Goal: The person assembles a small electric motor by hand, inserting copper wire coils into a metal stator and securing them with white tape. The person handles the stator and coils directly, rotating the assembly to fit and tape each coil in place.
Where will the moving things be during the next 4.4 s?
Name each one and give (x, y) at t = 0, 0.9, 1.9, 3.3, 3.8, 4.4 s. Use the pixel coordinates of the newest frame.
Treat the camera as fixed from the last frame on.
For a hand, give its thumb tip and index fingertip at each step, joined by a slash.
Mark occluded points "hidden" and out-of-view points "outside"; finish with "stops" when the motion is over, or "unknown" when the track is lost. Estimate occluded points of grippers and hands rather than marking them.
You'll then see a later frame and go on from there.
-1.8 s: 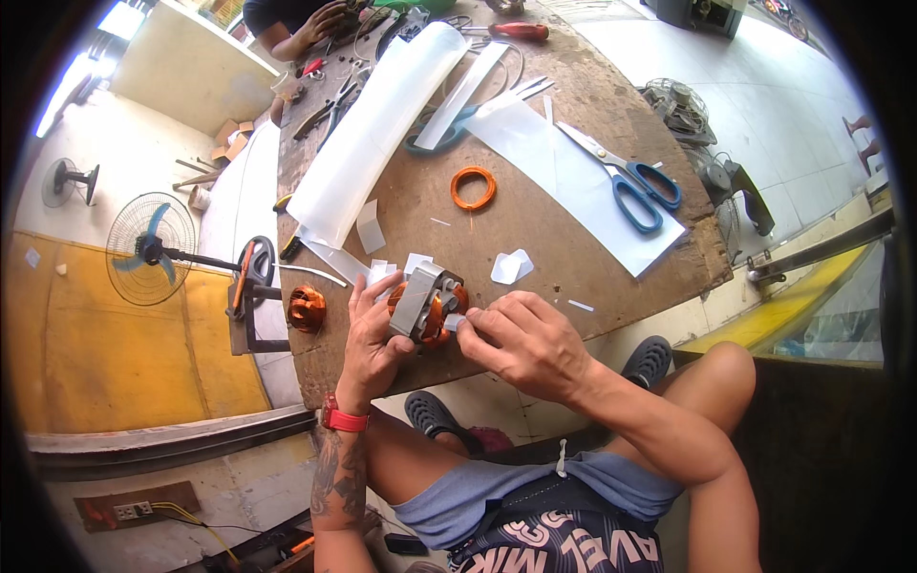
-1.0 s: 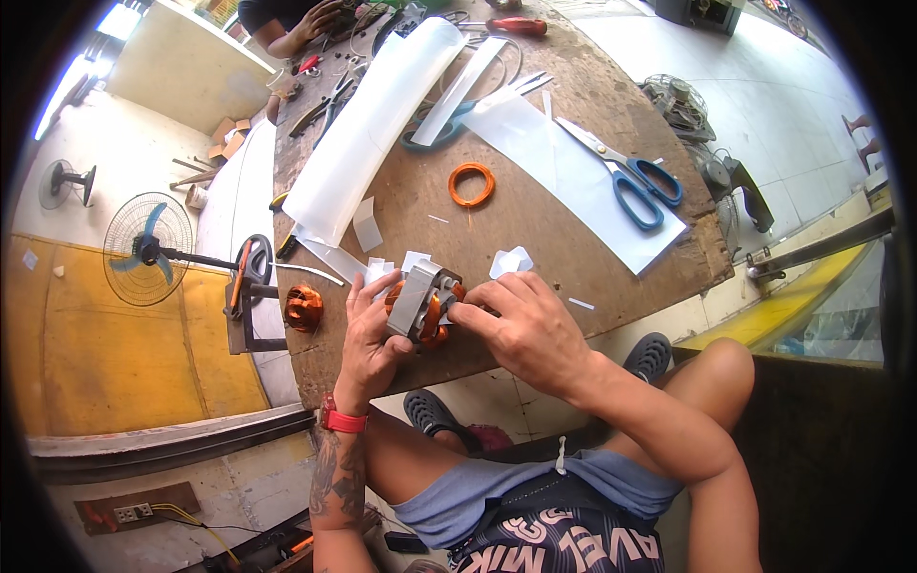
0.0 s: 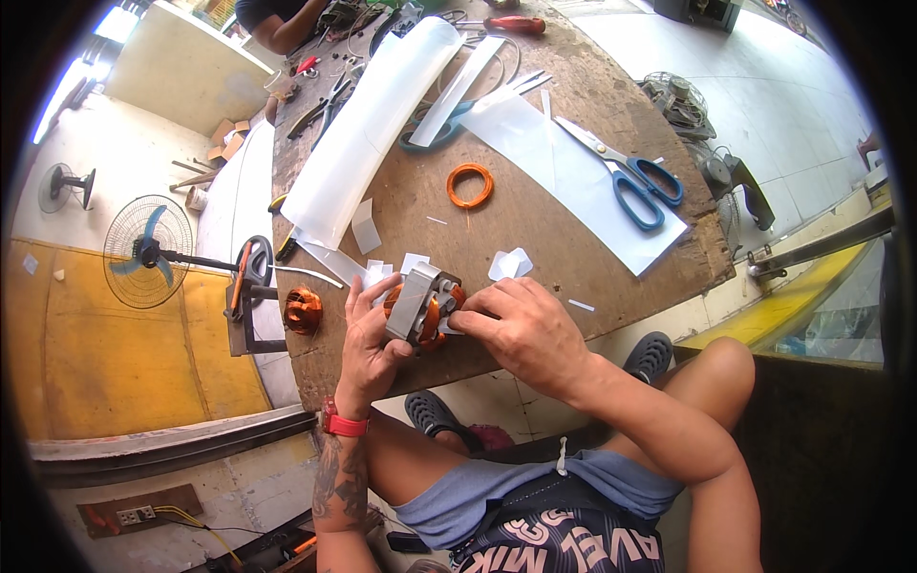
left hand: (408, 349)/(422, 309) (413, 352)/(418, 310) (392, 351)/(411, 313) (402, 349)/(395, 292) (411, 310)/(403, 313) (431, 330)/(416, 326)
right hand: (478, 329)/(461, 320) (466, 342)/(458, 329) (485, 383)/(458, 340) (463, 379)/(450, 326) (470, 351)/(469, 286) (463, 322)/(466, 309)

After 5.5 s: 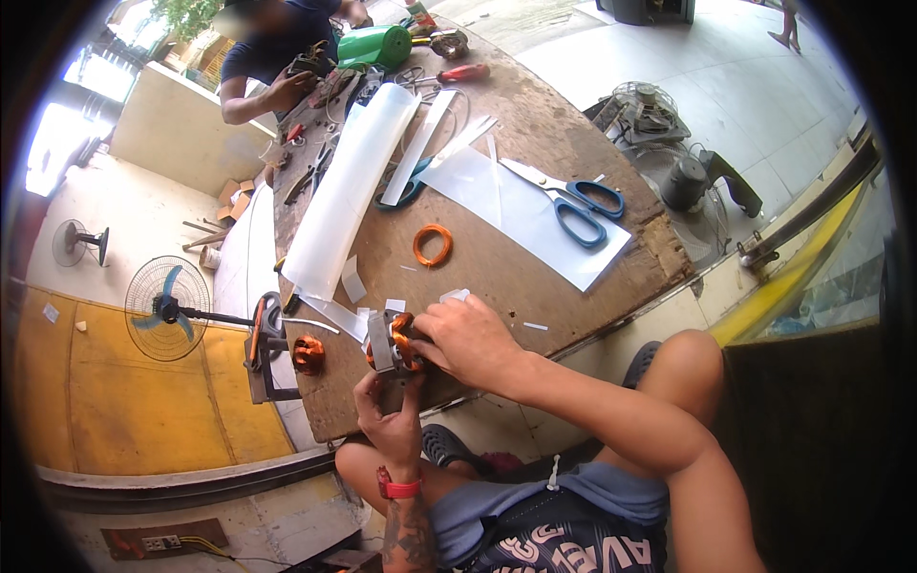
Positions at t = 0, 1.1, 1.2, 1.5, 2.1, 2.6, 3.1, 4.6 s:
left hand: (416, 380)/(382, 369) (418, 387)/(385, 374) (417, 387)/(385, 373) (410, 382)/(383, 370) (416, 380)/(373, 358) (412, 374)/(369, 301) (357, 372)/(356, 313) (396, 410)/(381, 398)
right hand: (416, 346)/(425, 334) (445, 379)/(436, 358) (442, 378)/(435, 359) (438, 370)/(437, 359) (439, 387)/(428, 345) (460, 323)/(453, 305) (424, 328)/(416, 304) (460, 295)/(463, 284)

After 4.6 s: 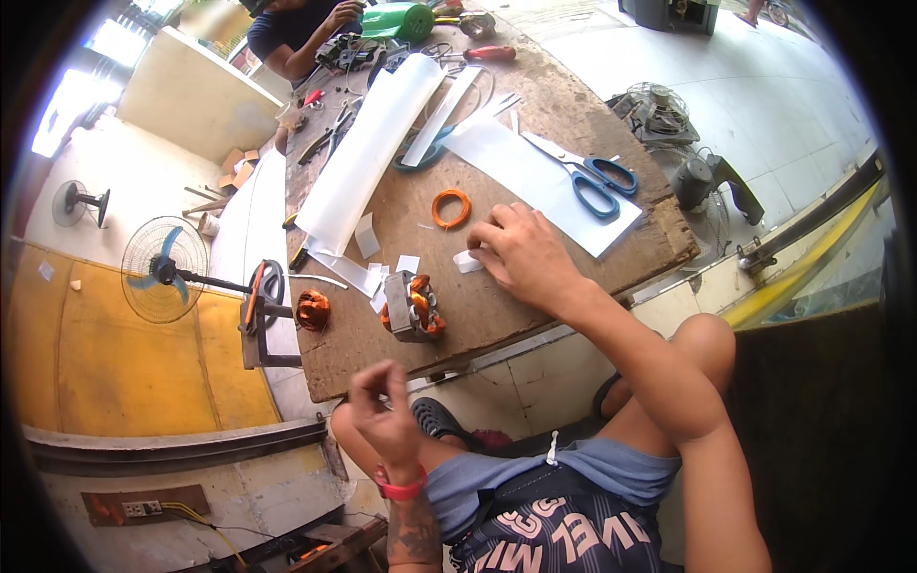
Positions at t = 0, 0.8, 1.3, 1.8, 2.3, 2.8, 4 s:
bunch of white insulation paper pieces: (467, 261) (459, 323) (419, 383) (379, 270) stops
left hand: (401, 368)/(386, 355) (438, 381)/(432, 367) (405, 388)/(387, 376) (365, 318)/(350, 304) (377, 317)/(367, 301) (389, 359)/(366, 328) (380, 366)/(348, 325)
right hand: (475, 255)/(478, 246) (466, 325)/(460, 310) (454, 366)/(436, 348) (426, 276)/(402, 265) (421, 279)/(407, 270) (467, 323)/(459, 309) (467, 223)/(456, 209)

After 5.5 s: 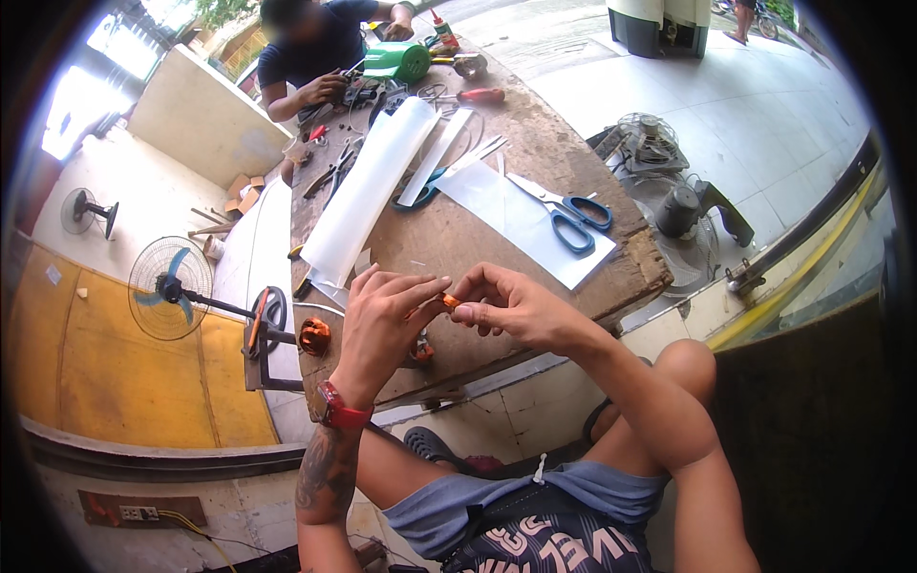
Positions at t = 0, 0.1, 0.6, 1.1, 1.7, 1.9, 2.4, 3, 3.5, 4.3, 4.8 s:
copper wire coil ring: (449, 302) (447, 310) (445, 337) (443, 342) (437, 344) (432, 354) (435, 358) (440, 349) (446, 348) (445, 344) (440, 333)
left hand: (439, 305)/(445, 278) (438, 311)/(445, 287) (432, 332)/(440, 313) (429, 334)/(436, 312) (438, 381)/(423, 366) (433, 373)/(410, 357) (432, 379)/(401, 357) (419, 357)/(420, 333) (417, 344)/(418, 328) (410, 341)/(420, 320) (441, 363)/(409, 329)
right hand: (457, 311)/(454, 301) (454, 320)/(450, 308) (449, 357)/(449, 354) (454, 361)/(446, 357) (450, 364)/(441, 359) (452, 384)/(444, 373) (457, 387)/(453, 373) (458, 376)/(451, 366) (453, 377)/(438, 362) (464, 366)/(451, 357) (457, 362)/(449, 350)

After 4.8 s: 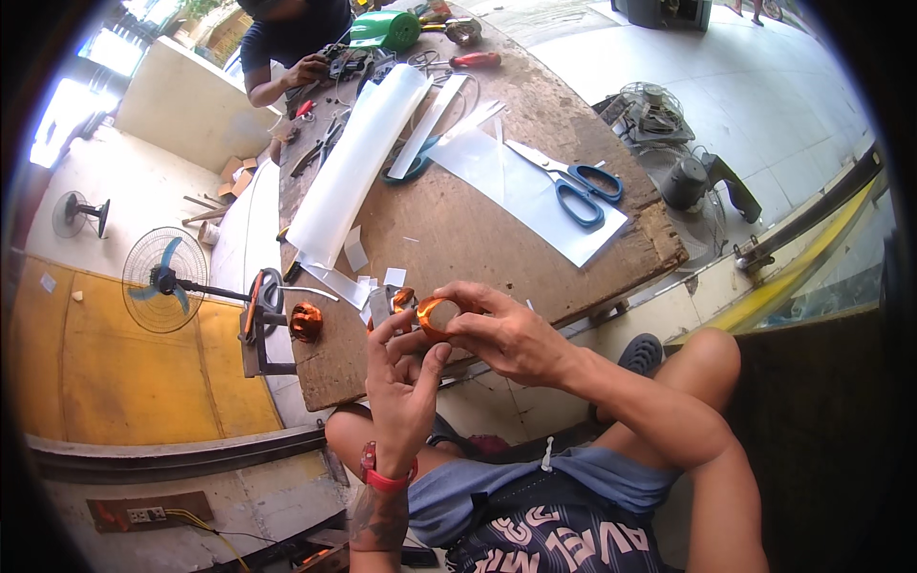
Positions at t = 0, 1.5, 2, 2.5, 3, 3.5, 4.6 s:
copper wire coil ring: (437, 317) (431, 308) (429, 309) (426, 311) (422, 304) (407, 308) (399, 305)
left hand: (439, 349)/(404, 313) (364, 344)/(369, 323) (366, 335)/(369, 322) (379, 340)/(381, 323) (384, 339)/(382, 317) (382, 341)/(377, 314) (383, 348)/(389, 326)
right hand: (456, 347)/(447, 335) (457, 328)/(445, 304) (457, 330)/(445, 311) (457, 328)/(441, 314) (451, 331)/(433, 318) (447, 330)/(435, 313) (430, 333)/(424, 322)

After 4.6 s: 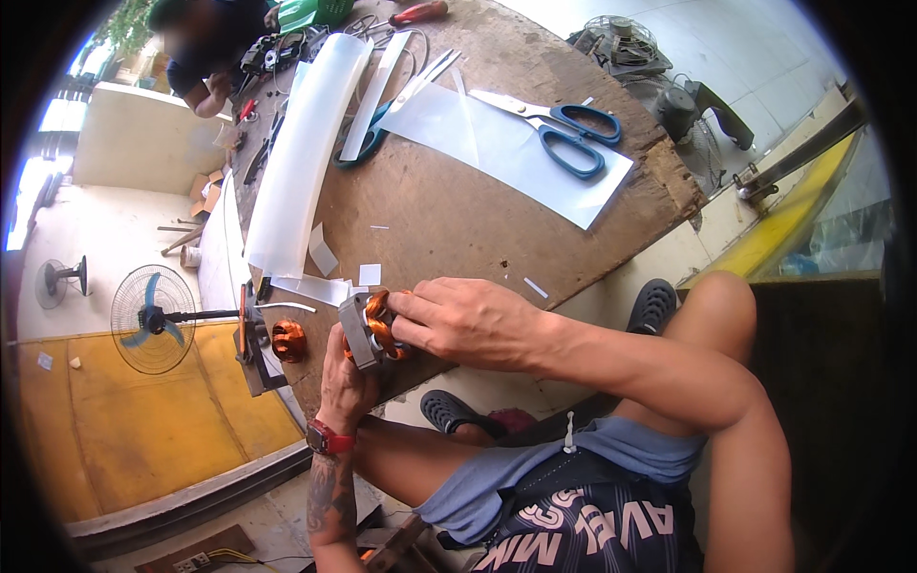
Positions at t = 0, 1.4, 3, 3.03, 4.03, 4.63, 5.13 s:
left hand: (375, 352)/(376, 329) (365, 356)/(350, 326) (368, 363)/(365, 330) (368, 362)/(364, 329) (374, 351)/(359, 324) (369, 357)/(364, 327) (370, 367)/(372, 339)
right hand: (421, 332)/(412, 320) (411, 328)/(392, 316) (414, 335)/(404, 322) (413, 336)/(402, 320) (415, 330)/(413, 317) (406, 331)/(392, 323) (436, 318)/(418, 311)

